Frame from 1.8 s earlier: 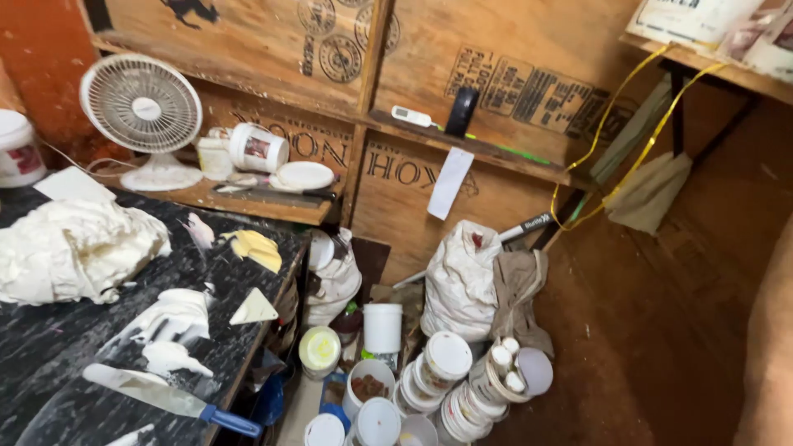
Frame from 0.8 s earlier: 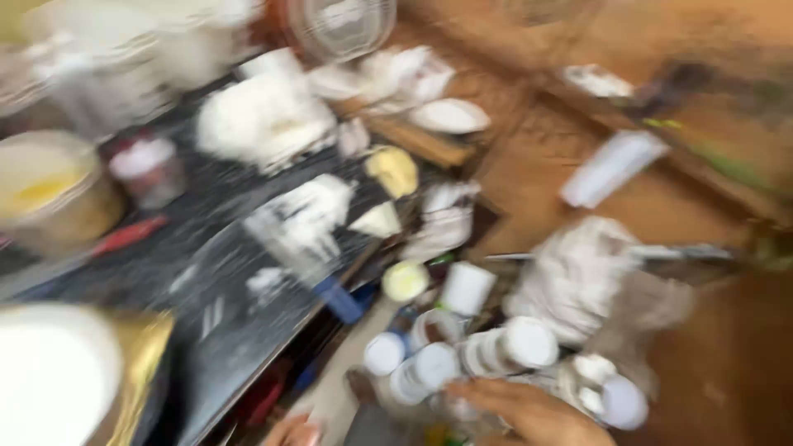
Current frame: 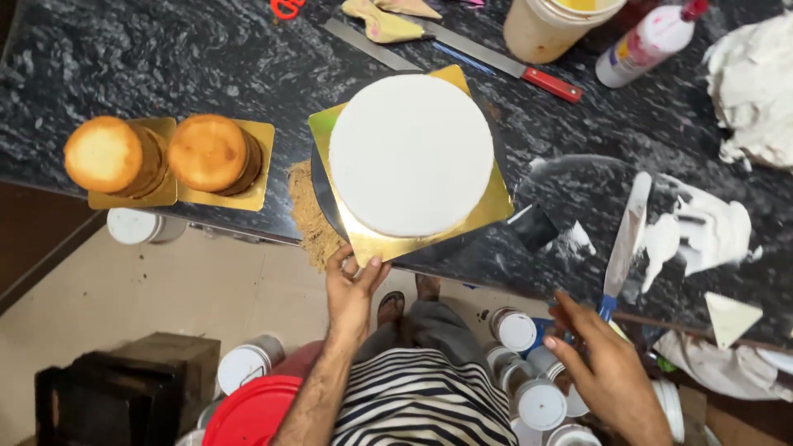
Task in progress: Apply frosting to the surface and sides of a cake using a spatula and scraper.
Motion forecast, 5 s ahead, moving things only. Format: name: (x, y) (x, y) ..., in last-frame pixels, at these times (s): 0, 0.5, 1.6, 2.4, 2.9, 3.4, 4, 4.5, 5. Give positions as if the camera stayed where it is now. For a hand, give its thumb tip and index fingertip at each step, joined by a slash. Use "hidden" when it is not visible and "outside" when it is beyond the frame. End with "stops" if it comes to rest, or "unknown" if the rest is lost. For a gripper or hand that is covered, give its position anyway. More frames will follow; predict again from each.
white frosted cake on gold board: (410, 159) (401, 168) (400, 166) (398, 164) (406, 175) (66, 71) (29, 43) (51, 38) (51, 38)
pale-topped sponge cake on gold board: (111, 159) (111, 159) (111, 159) (111, 159) (111, 159) (111, 159) (111, 159) (111, 159) (82, 181)
black round turntable: (409, 186) (409, 186) (409, 186) (409, 186) (409, 186) (415, 164) (395, 169) (405, 165) (405, 165)
left hand: (376, 258)/(359, 244) (331, 248)/(354, 252) (355, 249)/(362, 235) (336, 246)/(348, 235) (326, 250)/(335, 230) (59, 192)/(64, 167) (22, 121)/(34, 106) (97, 232)/(118, 244) (49, 227)/(57, 225)
right hand: (551, 339)/(563, 293) (505, 245)/(502, 223) (562, 155)/(558, 139) (474, 240)/(473, 243) (490, 257)/(495, 258) (413, 186)/(431, 149) (373, 211)/(384, 192) (307, 208)/(308, 184) (286, 220)/(299, 188)

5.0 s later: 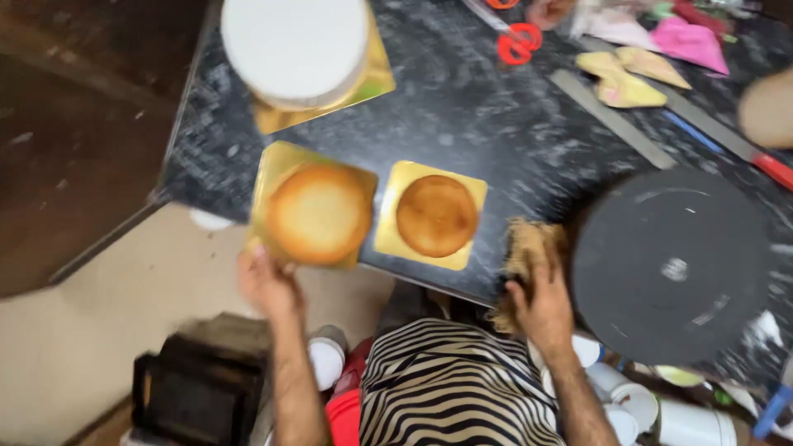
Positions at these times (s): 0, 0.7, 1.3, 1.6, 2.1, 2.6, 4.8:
pale-topped sponge cake on gold board: (317, 213) outside outside outside outside outside (671, 242)
blue-handled palette spatula: (781, 403) outside outside stops
translucent plastic scraper: (769, 331) (769, 331) (765, 311) (790, 333) (741, 338) (772, 168) (772, 168)
brown burlap cloth: (530, 263) (604, 283) stops
left hand: (259, 248)/(265, 245) (578, 296)/(572, 270) (609, 276)/(604, 266) (581, 276)/(573, 266) (608, 282)/(602, 271) (572, 284)/(565, 271) (471, 222)/(472, 217)
right hand: (510, 283)/(533, 252) outside (747, 330)/outside (782, 355)/outside (772, 353)/(780, 342) outside outside

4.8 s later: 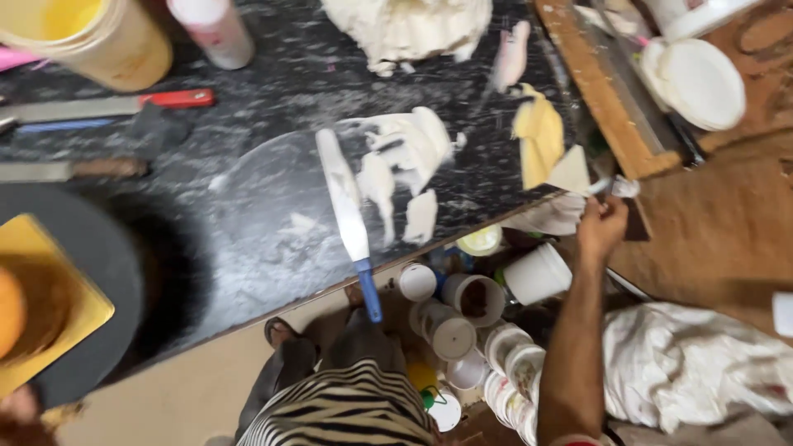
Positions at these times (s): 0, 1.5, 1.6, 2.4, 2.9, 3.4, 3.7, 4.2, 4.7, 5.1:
pale-topped sponge cake on gold board: (19, 307) (4, 314) (6, 307) (18, 298) (26, 291) (25, 290) (4, 306) (29, 280) (39, 291) (33, 279)
blue-handled palette spatula: (349, 223) (339, 275) (393, 244) (337, 255) (305, 259) (374, 265) (395, 219) (329, 291) (8, 379) (48, 341)
white triangular scraper: (571, 172) (554, 162) stops
left hand: outside (1, 410)/(1, 398) outside/(0, 396) (12, 393)/(16, 380) (16, 389)/(23, 373) (21, 391)/(19, 376) (0, 405)/(1, 388) (15, 383)/(16, 365) (1, 379)/outside (48, 370)/(57, 361)
right hand: (590, 199)/(602, 197) (381, 319)/(387, 291) (422, 294)/(430, 274) (370, 283)/(371, 261) (345, 286)/(342, 274) (397, 288)/(394, 259) (437, 260)/(430, 234) (364, 305)/(360, 290) (149, 374)/(103, 356) (160, 346)/(118, 322)

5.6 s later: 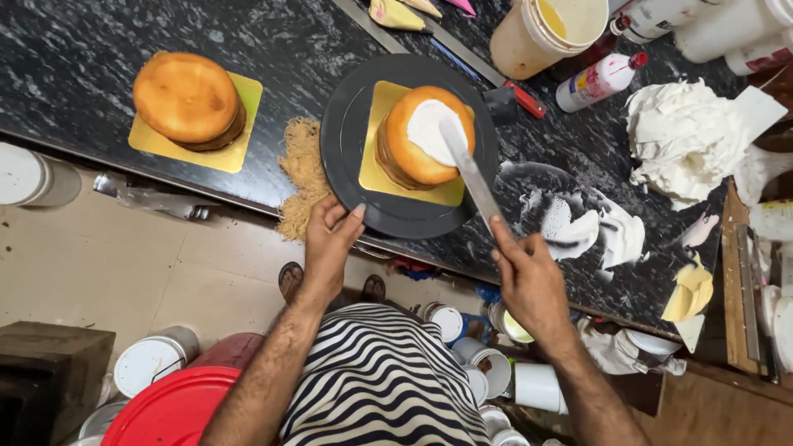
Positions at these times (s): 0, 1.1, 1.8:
blue-handled palette spatula: (480, 192) (447, 202) (481, 191)
left hand: (362, 209)/(349, 199) (393, 240)/(364, 218) (384, 231)/(360, 206)
right hand: (494, 256)/(493, 223) (465, 269)/(463, 232) (490, 240)/(489, 206)

